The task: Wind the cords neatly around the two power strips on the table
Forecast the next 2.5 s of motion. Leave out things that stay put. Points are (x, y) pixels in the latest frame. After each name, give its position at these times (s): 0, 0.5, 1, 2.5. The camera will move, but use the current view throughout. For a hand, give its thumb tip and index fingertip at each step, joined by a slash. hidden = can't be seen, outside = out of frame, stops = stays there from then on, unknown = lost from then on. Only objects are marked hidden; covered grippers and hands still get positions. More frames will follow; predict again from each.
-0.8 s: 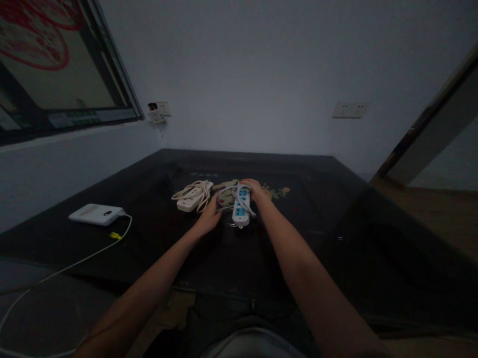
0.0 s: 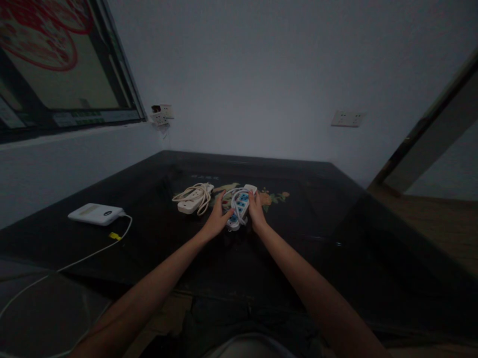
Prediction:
white power strip with blue sockets: (241, 206) (234, 202) (232, 199) (230, 200)
left hand: (234, 208)/(227, 191) (227, 204)/(225, 189) (226, 204)/(220, 186) (236, 221)/(222, 196)

